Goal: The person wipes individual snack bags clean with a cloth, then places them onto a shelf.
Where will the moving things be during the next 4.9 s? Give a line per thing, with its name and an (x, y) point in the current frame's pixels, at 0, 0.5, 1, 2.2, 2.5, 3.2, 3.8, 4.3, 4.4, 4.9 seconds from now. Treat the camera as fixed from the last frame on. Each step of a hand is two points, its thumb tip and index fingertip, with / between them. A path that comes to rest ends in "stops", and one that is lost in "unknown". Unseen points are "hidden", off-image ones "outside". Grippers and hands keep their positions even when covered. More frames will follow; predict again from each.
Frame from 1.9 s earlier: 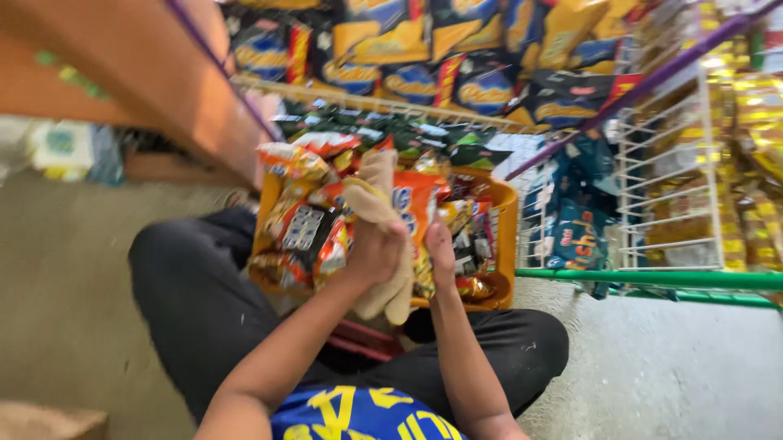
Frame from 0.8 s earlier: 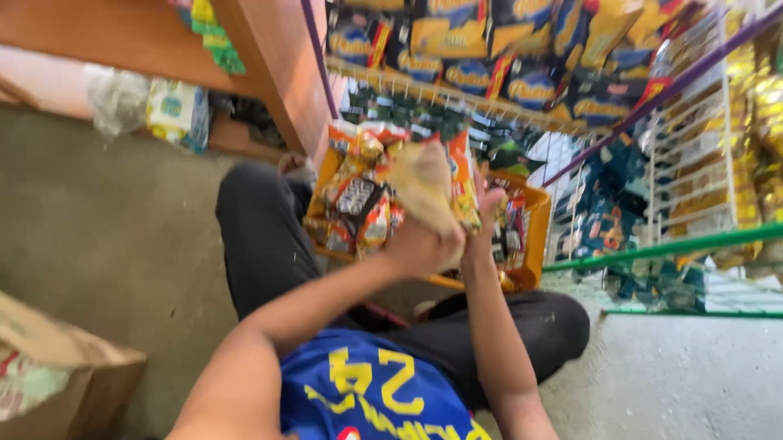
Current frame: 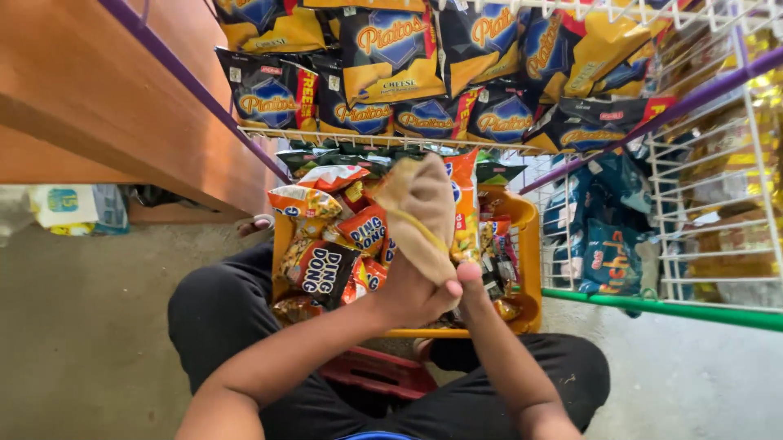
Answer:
orange Ding Dong snack bag: (462, 205) (421, 250) (437, 267) (412, 286) (458, 284) (474, 241) (476, 277) (423, 266) (422, 271) (457, 246)
beige cloth with yellow trim: (418, 218) (379, 238) (391, 249) (360, 253) (419, 290) (458, 288) (448, 285) (394, 285) (392, 281) (423, 261)
left hand: (462, 279)/(456, 253) (402, 270)/(403, 233) (420, 281)/(420, 239) (394, 285)/(387, 257) (470, 352)/(460, 333) (507, 340)/(493, 310) (488, 353)/(481, 299) (368, 251)/(390, 242) (383, 263)/(384, 237) (462, 307)/(457, 262)
right hand: (455, 275)/(439, 200) (437, 330)/(426, 207) (445, 361)/(446, 233) (451, 357)/(404, 244) (503, 275)/(435, 255) (500, 258)/(464, 241) (496, 264)/(446, 252) (435, 256)/(422, 261) (437, 269)/(396, 226) (488, 268)/(458, 219)

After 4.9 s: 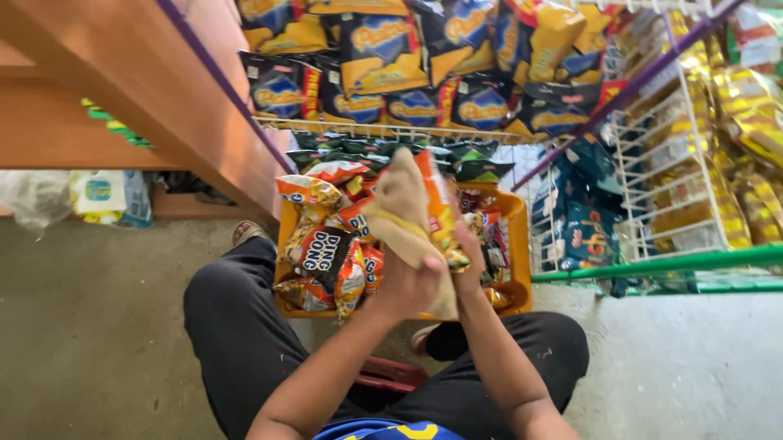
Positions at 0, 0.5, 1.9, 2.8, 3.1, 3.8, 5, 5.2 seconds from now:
orange Ding Dong snack bag: (438, 210) (467, 217) (446, 241) (411, 245) (427, 238) (394, 238) (411, 239) (407, 251)
beige cloth with yellow trim: (406, 220) (424, 236) (409, 202) (376, 233) (408, 279) (377, 267) (367, 251) (383, 281)
left hand: (439, 257)/(438, 224) (471, 285)/(461, 222) (423, 212)/(429, 207) (364, 219)/(386, 195) (438, 307)/(436, 276) (357, 225)/(377, 222) (409, 242)/(387, 232) (369, 224)/(372, 229)
right hand: (464, 226)/(441, 189) (473, 244)/(455, 186) (470, 260)/(461, 197) (438, 267)/(430, 207) (462, 251)/(450, 194) (407, 270)/(413, 212) (416, 239)/(415, 236) (409, 250)/(405, 239)

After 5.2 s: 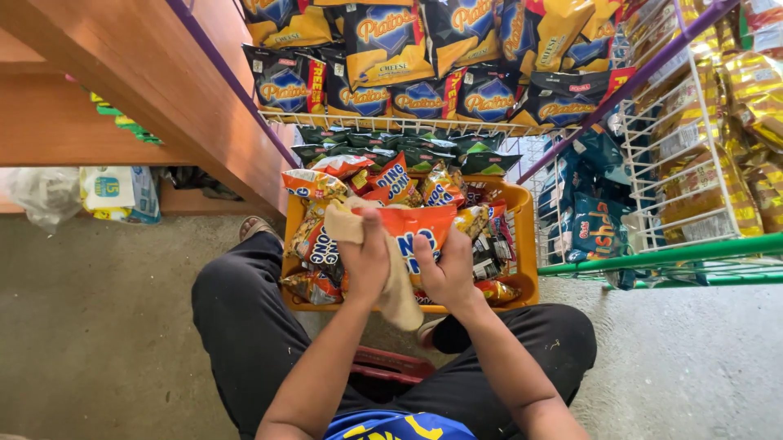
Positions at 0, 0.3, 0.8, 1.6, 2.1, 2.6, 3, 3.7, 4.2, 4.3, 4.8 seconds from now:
orange Ding Dong snack bag: (414, 238) (407, 246) (433, 229) (424, 250) (438, 228) (433, 247) (451, 224) (461, 219) (450, 230) (447, 230) (467, 223)
beige cloth with yellow trim: (389, 269) (380, 268) (388, 251) (388, 271) (386, 243) (400, 259) (393, 240) (410, 207) (408, 226) (400, 207) (423, 262)
left hand: (374, 211)/(377, 217) (348, 198)/(358, 209) (424, 251)/(418, 260) (378, 211)/(385, 210) (427, 240)/(426, 233) (381, 206)/(397, 196) (446, 254)/(440, 239) (466, 249)/(451, 222) (465, 280)/(444, 243) (458, 260)/(437, 250) (479, 327)/(455, 247)
right hand: (415, 237)/(411, 227) (410, 246)/(414, 221) (447, 217)/(451, 205) (441, 238)/(433, 216) (455, 226)/(454, 197) (447, 254)/(445, 210) (474, 216)/(468, 198) (482, 217)/(456, 209) (464, 232)/(459, 214) (452, 237)/(441, 235) (516, 213)/(487, 199)

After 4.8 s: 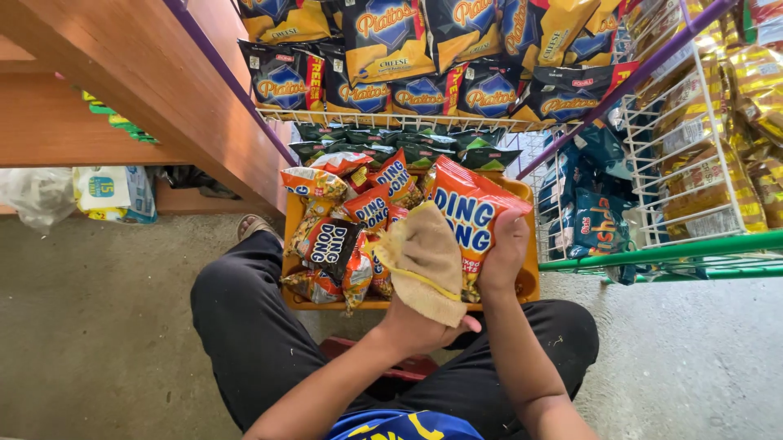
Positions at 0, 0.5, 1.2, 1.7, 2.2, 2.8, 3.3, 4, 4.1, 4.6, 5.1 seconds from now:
orange Ding Dong snack bag: (467, 222) (460, 239) (455, 241) (470, 230) (451, 239) (465, 222) (438, 256) (456, 242) (450, 241) (441, 243) (428, 248)
beige cloth with yellow trim: (425, 263) (404, 215) (405, 218) (429, 247) (411, 213) (432, 265) (394, 224) (404, 259) (398, 261) (424, 272) (411, 284)
left hand: (481, 326)/(456, 247) (462, 265)/(445, 257) (461, 273)/(446, 261) (486, 310)/(470, 264) (466, 264)/(452, 234) (489, 329)/(472, 275) (441, 238)/(429, 220) (442, 256)/(440, 261) (433, 259)/(437, 245) (402, 221)/(411, 227) (392, 241)/(399, 230)
right hand: (517, 212)/(487, 198) (506, 225)/(473, 210) (484, 214)/(453, 213) (508, 205)/(475, 200) (456, 220)/(441, 235) (518, 200)/(482, 191) (445, 232)/(422, 239) (511, 228)/(481, 212) (504, 228)/(476, 211) (489, 231)/(453, 222) (479, 229)/(448, 223)

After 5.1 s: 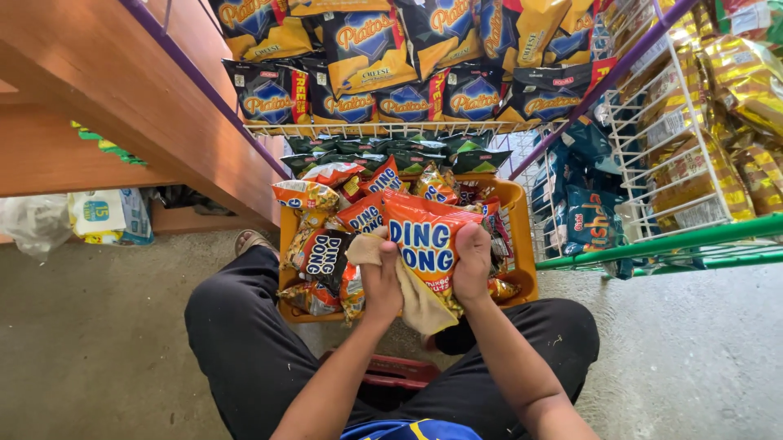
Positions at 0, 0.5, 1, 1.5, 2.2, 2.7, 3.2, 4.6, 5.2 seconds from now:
orange Ding Dong snack bag: (423, 251) (421, 255) (447, 235) (466, 221) (439, 205) (444, 242) (428, 253) (436, 243) (421, 265)
beige cloth with yellow trim: (410, 287) (402, 314) (397, 276) (376, 253) (442, 242) (407, 216) (392, 243) (402, 237) (407, 226)
left hand: (388, 245)/(395, 234) (373, 245)/(395, 257) (381, 283)/(376, 262) (369, 241)/(360, 237) (447, 283)/(455, 254) (415, 246)/(378, 210) (390, 228)/(391, 219) (409, 235)/(402, 228) (405, 219)/(371, 182)
right hand: (472, 229)/(442, 224) (464, 227)/(437, 225) (494, 202)/(462, 196) (532, 186)/(483, 171) (498, 200)/(442, 191) (474, 223)/(443, 220) (475, 228)/(440, 223) (483, 208)/(449, 204) (433, 231)/(417, 252)

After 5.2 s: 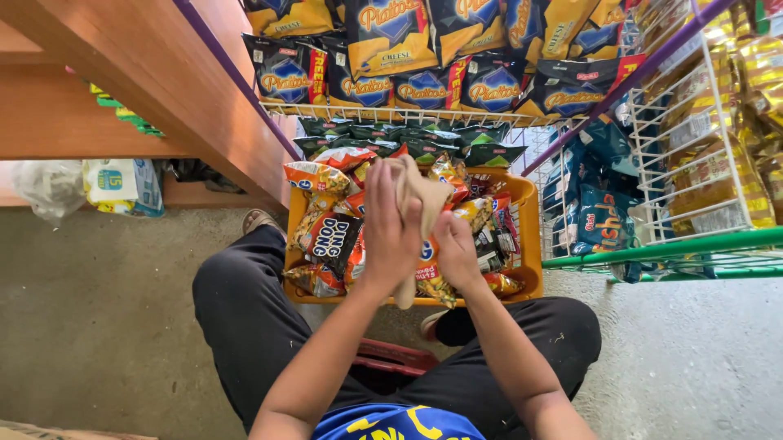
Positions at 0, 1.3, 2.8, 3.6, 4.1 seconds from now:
orange Ding Dong snack bag: (428, 251) hidden (433, 228) (472, 211) (446, 200)
beige cloth with yellow trim: (418, 208) (427, 212) (440, 211) (464, 232) (439, 215)
left hand: (417, 201)/(384, 161) (455, 284)/(450, 226) (444, 231)/(430, 195) (455, 243)/(466, 221) (446, 226)/(433, 179)
right hand: (443, 216)/(424, 237) (486, 200)/(440, 193) (474, 210)/(450, 205) (514, 204)/(474, 208) (475, 200)/(449, 203)

